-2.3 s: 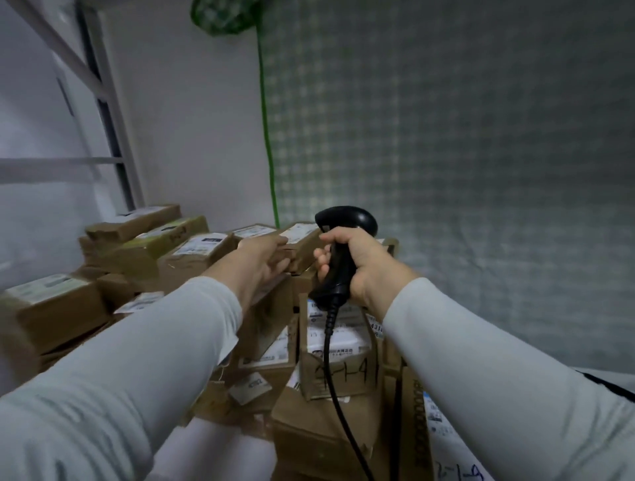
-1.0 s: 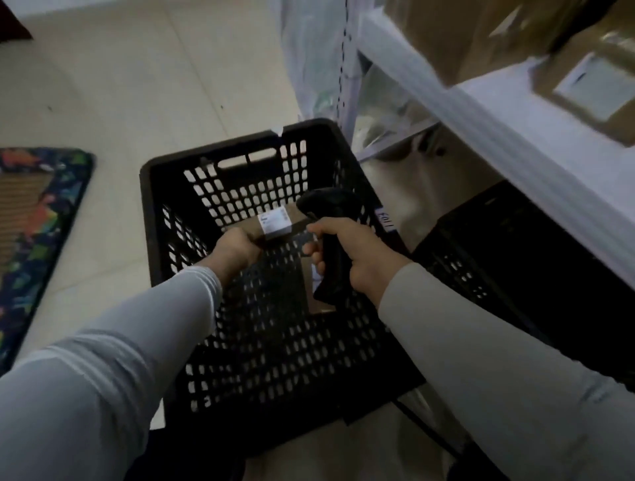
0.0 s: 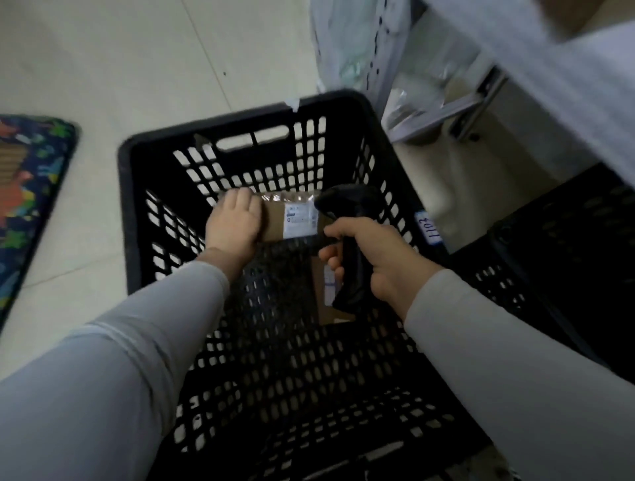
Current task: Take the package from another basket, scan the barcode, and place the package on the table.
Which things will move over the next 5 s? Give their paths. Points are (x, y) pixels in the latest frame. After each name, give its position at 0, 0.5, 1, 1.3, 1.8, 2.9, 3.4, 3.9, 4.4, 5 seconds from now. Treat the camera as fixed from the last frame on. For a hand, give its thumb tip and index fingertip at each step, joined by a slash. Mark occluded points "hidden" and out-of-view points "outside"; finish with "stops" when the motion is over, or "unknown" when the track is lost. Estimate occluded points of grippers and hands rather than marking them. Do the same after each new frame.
black barcode scanner: (352, 236) outside hidden hidden hidden hidden hidden hidden hidden hidden
long cardboard box with white label: (278, 217) (243, 238) hidden hidden hidden hidden hidden hidden hidden hidden
left hand: (248, 236)/(248, 205) (91, 272)/(135, 204) unknown
right hand: (323, 234)/(320, 239) outside unknown

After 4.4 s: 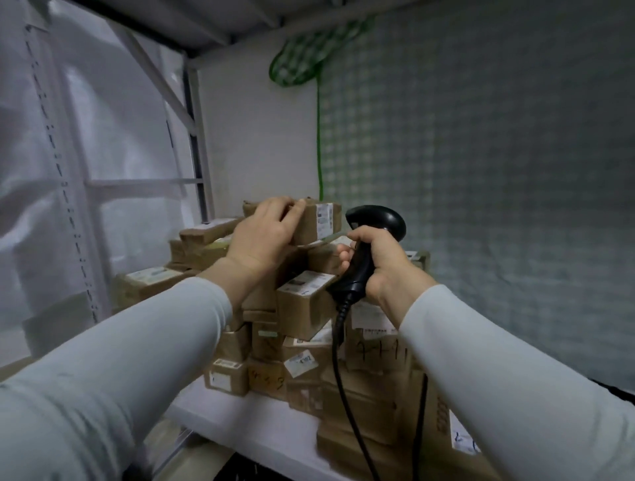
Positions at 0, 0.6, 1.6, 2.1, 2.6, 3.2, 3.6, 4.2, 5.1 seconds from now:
black barcode scanner: (365, 250) (385, 245) outside outside outside outside outside outside outside
long cardboard box with white label: (298, 221) (338, 230) hidden hidden hidden hidden hidden hidden (336, 232)
small flat box with blue-edged stickers: outside outside outside outside outside outside outside outside (158, 477)
left hand: (293, 237)/(300, 191) (356, 236)/(349, 211) outside outside outside outside outside outside outside
right hand: (341, 238)/(337, 243) (365, 236)/(358, 239) outside outside outside outside outside outside outside

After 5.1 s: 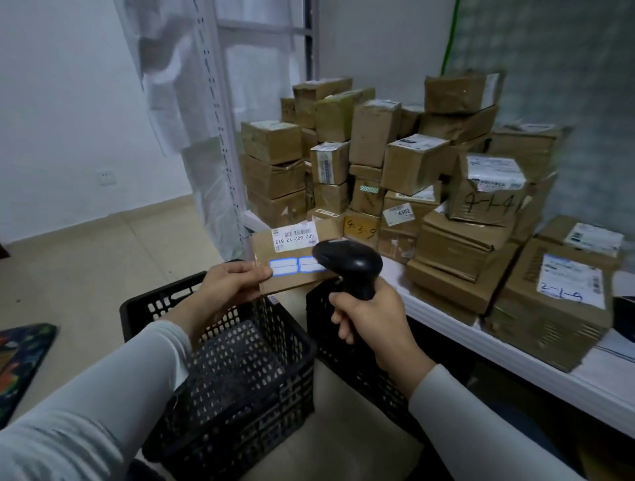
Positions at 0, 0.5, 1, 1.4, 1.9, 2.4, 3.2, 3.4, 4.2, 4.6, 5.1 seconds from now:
black barcode scanner: (355, 278) outside outside outside outside outside outside outside outside outside outside
small flat box with blue-edged stickers: (296, 254) (527, 212) (624, 214) (595, 225) (588, 226) stops
pile of black and grey mailer bags: (621, 327) (621, 327) (621, 327) (621, 327) (621, 327) (621, 327) (621, 327) (621, 327) (621, 327) outside outside
left hand: (272, 274)/(271, 271) (496, 244)/(503, 232) outside/(633, 227) (622, 229)/(590, 222) outside outside outside outside outside outside outside
right hand: (334, 297)/(343, 293) (625, 225)/(634, 230) outside outside outside outside outside outside outside outside outside

